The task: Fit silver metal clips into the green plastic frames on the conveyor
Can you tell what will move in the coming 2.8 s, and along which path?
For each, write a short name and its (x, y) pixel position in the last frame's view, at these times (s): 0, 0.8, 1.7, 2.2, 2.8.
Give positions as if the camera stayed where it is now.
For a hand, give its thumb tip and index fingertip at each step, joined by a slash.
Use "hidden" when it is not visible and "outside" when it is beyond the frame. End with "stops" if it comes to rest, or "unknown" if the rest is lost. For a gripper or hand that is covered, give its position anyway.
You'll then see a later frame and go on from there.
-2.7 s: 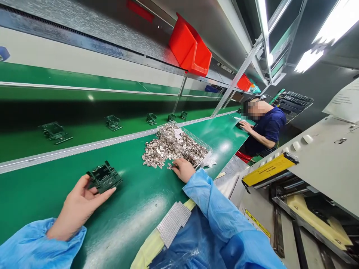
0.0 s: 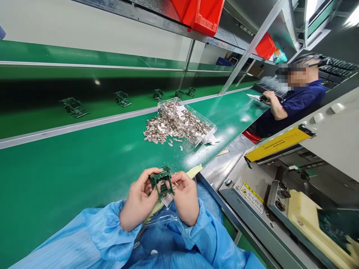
green plastic frame: (162, 182) (186, 181) (180, 173) (183, 178) (186, 184)
left hand: (163, 184)/(161, 173) (185, 183)/(182, 171) (183, 177)/(177, 165) (181, 181)/(181, 169) (186, 188)/(185, 174)
right hand: (161, 183)/(171, 184) (181, 190)/(176, 202) (186, 195)/(184, 195) (184, 180)/(182, 180) (194, 198)/(200, 175)

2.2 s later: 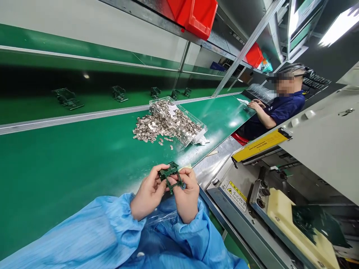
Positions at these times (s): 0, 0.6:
left hand: (169, 180)/(169, 167) (173, 186)/(173, 173)
right hand: (171, 179)/(169, 179) (180, 196)/(187, 174)

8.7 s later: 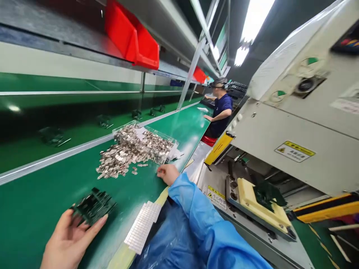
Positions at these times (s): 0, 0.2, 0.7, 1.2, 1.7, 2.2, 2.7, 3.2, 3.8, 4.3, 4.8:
green plastic frame: (94, 207) (99, 201) (111, 213) (118, 216) (118, 217) (124, 216) (120, 221) (125, 234) (150, 196) (151, 206) (154, 202)
left hand: (110, 216)/(89, 210) (102, 209)/(86, 209) (114, 224)/(106, 202) (115, 223)/(113, 205) (118, 223)/(114, 207) (120, 228)/(118, 207) (124, 226)/(116, 211) (127, 239)/(122, 220) (155, 204)/(146, 193) (151, 208)/(148, 196) (152, 206)/(152, 191)
right hand: (159, 175)/(158, 174) (160, 172)/(160, 173) (125, 213)/(126, 214) (122, 214)/(123, 217) (123, 220)/(125, 220) (129, 221)/(129, 221) (123, 221)/(130, 216) (130, 232)/(143, 223) (159, 220)/(157, 227) (156, 221)/(153, 234) (154, 228)/(152, 238)

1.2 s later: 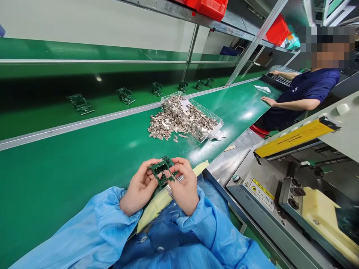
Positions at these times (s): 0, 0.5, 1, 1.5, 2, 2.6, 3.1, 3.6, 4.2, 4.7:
green plastic frame: (163, 172) (163, 173) (168, 174) (165, 177) (168, 187) (190, 167) (189, 176) (191, 173) (187, 173) (191, 178)
left hand: (161, 176)/(160, 162) (163, 177)/(160, 164) (165, 181)/(163, 165) (168, 181)/(161, 168) (169, 192)/(166, 176) (194, 175)/(186, 163) (189, 177)/(188, 166) (188, 175)/(190, 163) (188, 176)/(183, 164) (187, 180)/(187, 167)
right hand: (166, 171)/(167, 174) (167, 176)/(168, 177) (171, 179)/(171, 179) (168, 177)/(172, 176) (173, 188)/(183, 186) (194, 190)/(190, 194) (190, 189)/(185, 197) (184, 193)/(181, 199) (203, 188)/(201, 187) (195, 177)/(194, 178)

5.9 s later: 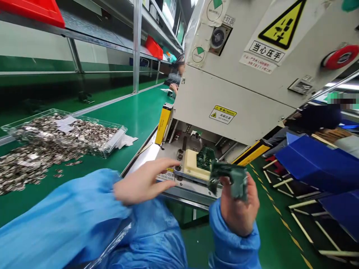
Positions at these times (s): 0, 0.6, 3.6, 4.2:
green plastic frame: (206, 158) (153, 170) hidden hidden
left hand: (174, 182)/(180, 162) (155, 177)/(155, 155) unknown

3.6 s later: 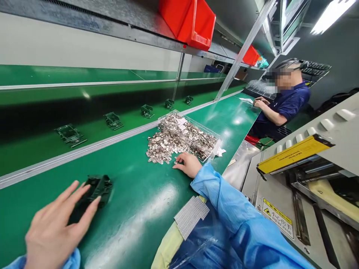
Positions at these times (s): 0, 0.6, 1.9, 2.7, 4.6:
green plastic frame: hidden (111, 200) (178, 217) (178, 225) (201, 196)
right hand: (174, 167)/(177, 163) (182, 165)/(179, 163) (182, 216)/(188, 210) (183, 226)/(189, 215) unknown

